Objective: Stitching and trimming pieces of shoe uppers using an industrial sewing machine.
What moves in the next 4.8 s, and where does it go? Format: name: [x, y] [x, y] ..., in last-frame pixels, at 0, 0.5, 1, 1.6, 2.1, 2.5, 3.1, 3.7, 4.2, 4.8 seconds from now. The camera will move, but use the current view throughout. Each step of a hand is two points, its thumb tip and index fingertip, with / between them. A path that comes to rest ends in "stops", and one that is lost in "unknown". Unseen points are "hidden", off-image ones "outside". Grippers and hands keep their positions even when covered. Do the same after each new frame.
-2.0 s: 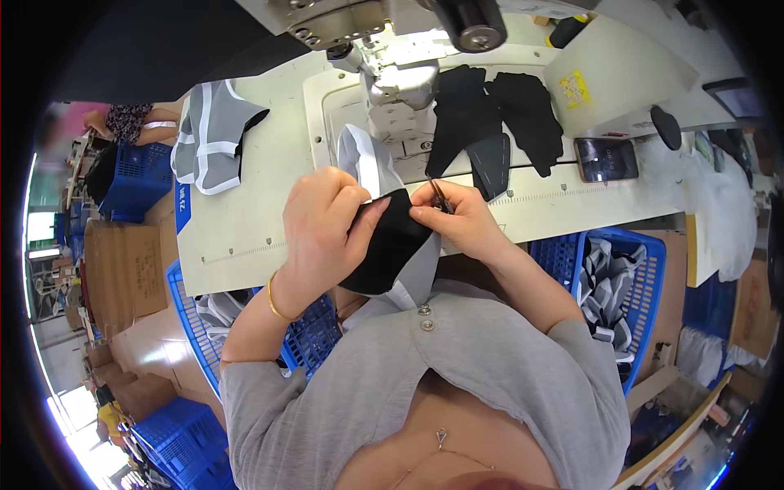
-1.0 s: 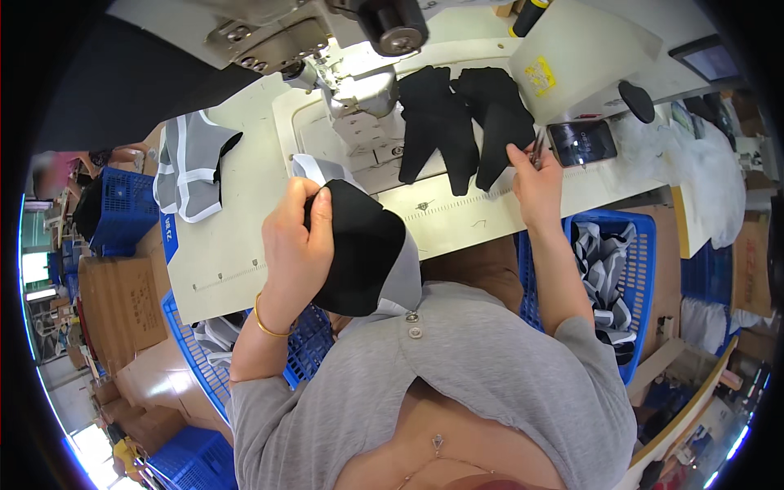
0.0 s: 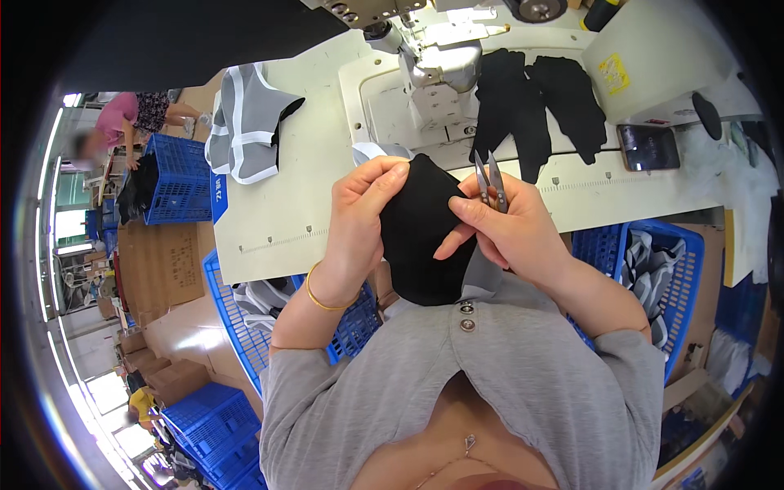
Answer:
gray shoe upper with white trim and black lining: [435, 243] [440, 244] [441, 247] [450, 252] [448, 246] [420, 231] [413, 199] [397, 195] [407, 197] [415, 207]
metal thread snips: [491, 184] [489, 180] [490, 184] [491, 195] [493, 186] [482, 168] [483, 110] [468, 111] [481, 110] [489, 128]
black fabric piece with narrow tail: [424, 227] [423, 227] [424, 230] [434, 234] [436, 229] [389, 195] [389, 147] [371, 147] [410, 170] [418, 170]
left hand: [400, 168]/[416, 168] [405, 172]/[414, 164] [413, 177]/[417, 168] [413, 173]/[415, 167] [414, 171]/[418, 164] [404, 123]/[408, 120] [404, 61]/[415, 57] [399, 56]/[395, 43] [404, 134]/[421, 92] [407, 141]/[423, 106]
right hand: [457, 199]/[459, 203] [453, 203]/[460, 207] [457, 207]/[460, 211] [465, 198]/[471, 190] [466, 190]/[474, 189] [442, 171]/[439, 161] [445, 111]/[442, 120] [432, 112]/[433, 118] [441, 120]/[433, 115] [450, 145]/[441, 129]

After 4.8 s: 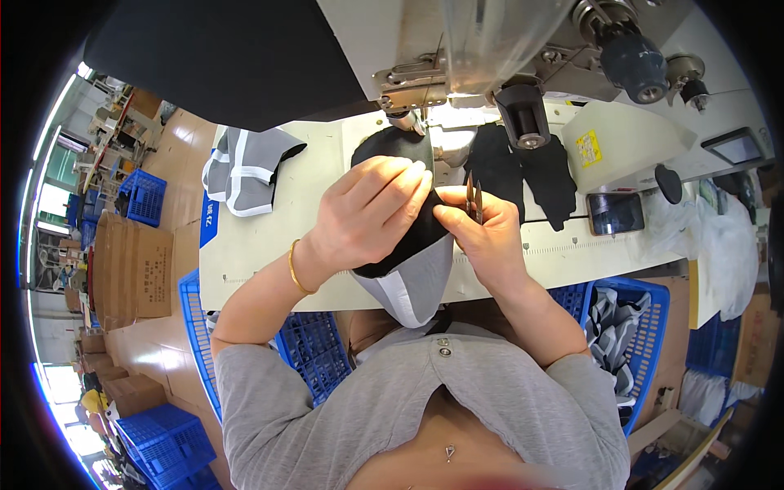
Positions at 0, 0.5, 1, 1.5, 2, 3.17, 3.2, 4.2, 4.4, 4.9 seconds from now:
gray shoe upper with white trim and black lining: [404, 263] [401, 262] [402, 254] [401, 236] [409, 223] [362, 220] [353, 226] [393, 258] stops
metal thread snips: [474, 200] [475, 203] [473, 188] [480, 173] [481, 170] [450, 211] [442, 224] [459, 240] [457, 227] [515, 176]
black fabric piece with narrow tail: [413, 233] [414, 232] [413, 219] [421, 194] [422, 173] [372, 157] [369, 155] [435, 283] stops
left hand: [404, 205]/[423, 178] [402, 211]/[421, 182] [402, 198]/[418, 170] [400, 184]/[419, 153] [394, 174]/[410, 144] [346, 155]/[354, 140] [340, 166]/[349, 154] [373, 255]/[397, 244] [379, 234]/[391, 236] [392, 217]/[389, 217]
right hand: [439, 212]/[432, 197] [438, 214]/[431, 200] [438, 200]/[429, 186] [443, 183]/[435, 171] [447, 169]/[442, 154] [418, 209]/[419, 197] [417, 217]/[418, 200] [431, 236]/[440, 239] [439, 224]/[447, 227] [494, 181]/[508, 171]

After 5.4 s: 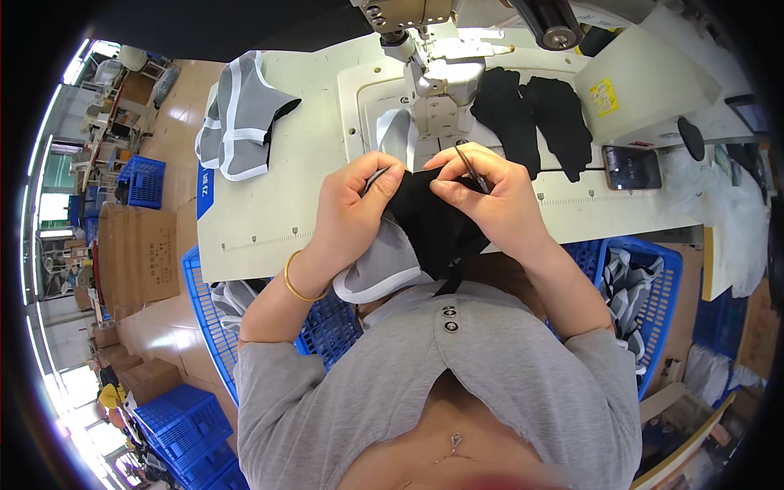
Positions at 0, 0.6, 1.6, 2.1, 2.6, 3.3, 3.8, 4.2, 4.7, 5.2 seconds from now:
gray shoe upper with white trim and black lining: [386, 245] [387, 252] [380, 254] [369, 235] [341, 130] [342, 113] [335, 104] [347, 97] [334, 85] [327, 87]
metal thread snips: [473, 171] [470, 168] [496, 172] [492, 172] [478, 129] [476, 116] [466, 120] [471, 122] [460, 131] [460, 136]
black fabric piece with narrow tail: [453, 269] hidden [452, 277] [448, 253] [398, 168] [390, 151] [374, 150] [374, 134] hidden hidden
black fabric piece with narrow tail: [431, 223] [432, 228] [432, 222] [425, 204] [412, 117] [417, 106] [404, 108] [389, 93] [378, 73] [368, 70]
left hand: [398, 172]/[402, 180] [400, 175]/[408, 184] [399, 195]/[397, 192] [391, 178]/[389, 175] [366, 95]/[411, 74] [341, 20]/outside [283, 10]/outside [295, 95]/[285, 81] [405, 142]/[420, 100] [412, 139]/[431, 92]
right hand: [439, 188]/[447, 184] [431, 184]/[442, 184] [452, 181]/[458, 185] [459, 171]/[454, 159] [439, 136]/[434, 137] [439, 121]/[436, 120] [430, 121]/[425, 117] [439, 118]/[432, 121] [426, 131]/[416, 127] [430, 132]/[418, 132]

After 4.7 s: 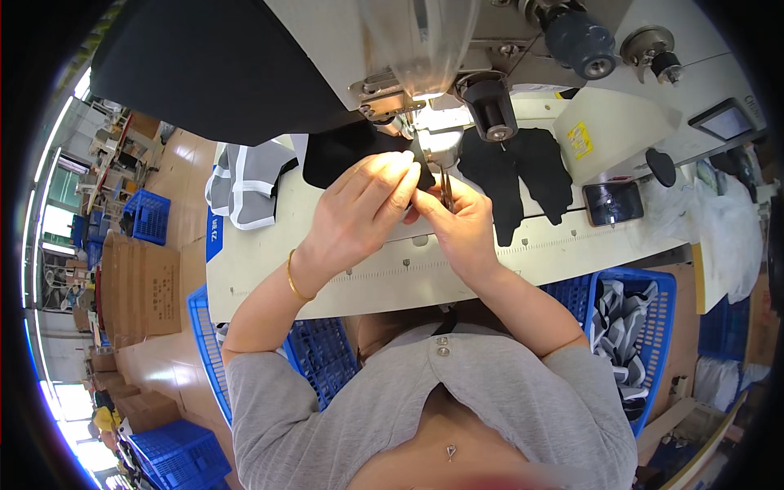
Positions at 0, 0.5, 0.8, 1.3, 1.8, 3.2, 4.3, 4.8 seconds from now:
gray shoe upper with white trim and black lining: [337, 153] [331, 155] [330, 156] [328, 155] [323, 144] [369, 142] [401, 291] [413, 284]
metal thread snips: [446, 191] [445, 196] [447, 197] [445, 198] [437, 177] [438, 180] [400, 243] [447, 213]
black fabric piece with narrow tail: [374, 143] [365, 142] [371, 146] [368, 149] [357, 135] [390, 149] [365, 242] [408, 214]
left hand: [398, 203]/[410, 167] [405, 201]/[419, 161] [402, 209]/[416, 180] [401, 210]/[411, 184] [390, 193]/[404, 161] [369, 143]/[373, 125] [354, 235]/[361, 250] [396, 234]/[391, 249]
right hand: [417, 193]/[408, 189] [420, 194]/[410, 193] [421, 196]/[411, 194] [416, 199]/[405, 199] [410, 181]/[394, 180] [411, 186]/[396, 166] [379, 259]/[372, 235] [423, 215]/[427, 234]

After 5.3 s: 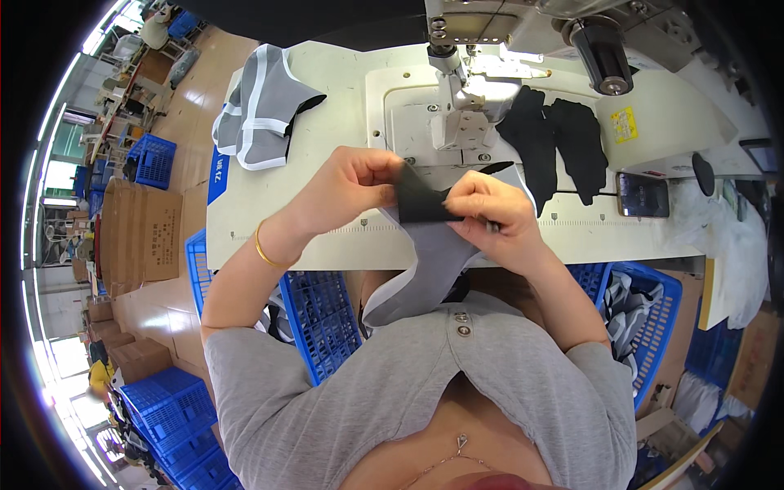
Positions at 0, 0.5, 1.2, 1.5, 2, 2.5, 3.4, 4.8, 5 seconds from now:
gray shoe upper with white trim and black lining: [435, 249] [436, 266] [440, 262] [440, 260] [424, 239] [415, 188] [451, 185] [418, 150] [422, 147]
metal thread snips: [490, 224] [472, 244] [479, 217] [487, 213] [502, 190] [514, 132] [507, 144] [524, 130] [522, 125]
black fabric piece with narrow tail: [419, 198] [414, 239] [422, 235] [422, 227] [423, 186] [429, 125] [432, 92] [408, 80] [409, 77]
left hand: [407, 191]/[415, 187] [411, 212]/[410, 211] [421, 212]/[419, 203] [418, 197]/[414, 189] [432, 140]/[432, 138] [440, 73]/[452, 75] [453, 168]/[468, 124] [464, 145]/[460, 117] [460, 141]/[458, 112]
right hand: [451, 227]/[440, 208] [449, 235]/[431, 222] [445, 221]/[453, 211] [449, 216]/[456, 204] [466, 187]/[468, 183] [480, 127]/[475, 133] [471, 133]/[465, 134] [488, 123]/[476, 124] [485, 120]/[476, 119]

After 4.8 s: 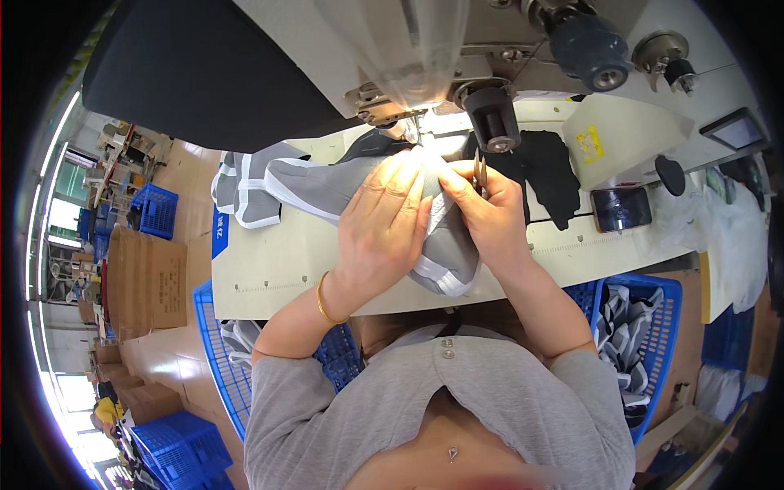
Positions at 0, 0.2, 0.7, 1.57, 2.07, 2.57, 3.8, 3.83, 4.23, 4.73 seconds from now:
gray shoe upper with white trim and black lining: [386, 208] [389, 205] [385, 201] [393, 197] [346, 245] [376, 290] [368, 286] [368, 286] [369, 287] [376, 286]
metal thread snips: [480, 175] [478, 171] [476, 171] [475, 170] [430, 270] [455, 238] [456, 256] [456, 254] [457, 257] [464, 252]
black fabric piece with narrow tail: hidden hidden hidden hidden [403, 276] [407, 258] [405, 282] [406, 281] [406, 281] [419, 277]
black fabric piece with narrow tail: [371, 146] [372, 142] [368, 140] [375, 183] [378, 201] hidden hidden hidden hidden hidden
left hand: [426, 199]/[418, 174] [422, 195]/[416, 169] [419, 191]/[414, 165] [369, 194]/[369, 178] [332, 245]/[339, 235] [406, 263]/[419, 226] [409, 266]/[404, 256] [409, 264]/[404, 254] [413, 258]/[409, 253] [415, 258]/[404, 250]
right hand: [446, 175]/[437, 176] [443, 172]/[436, 172] [443, 172]/[434, 171] [440, 176]/[434, 182] [413, 303]/[392, 249] [426, 238]/[428, 239] [433, 263]/[430, 255] [434, 263]/[432, 254] [440, 263]/[434, 249] [447, 256]/[442, 239]

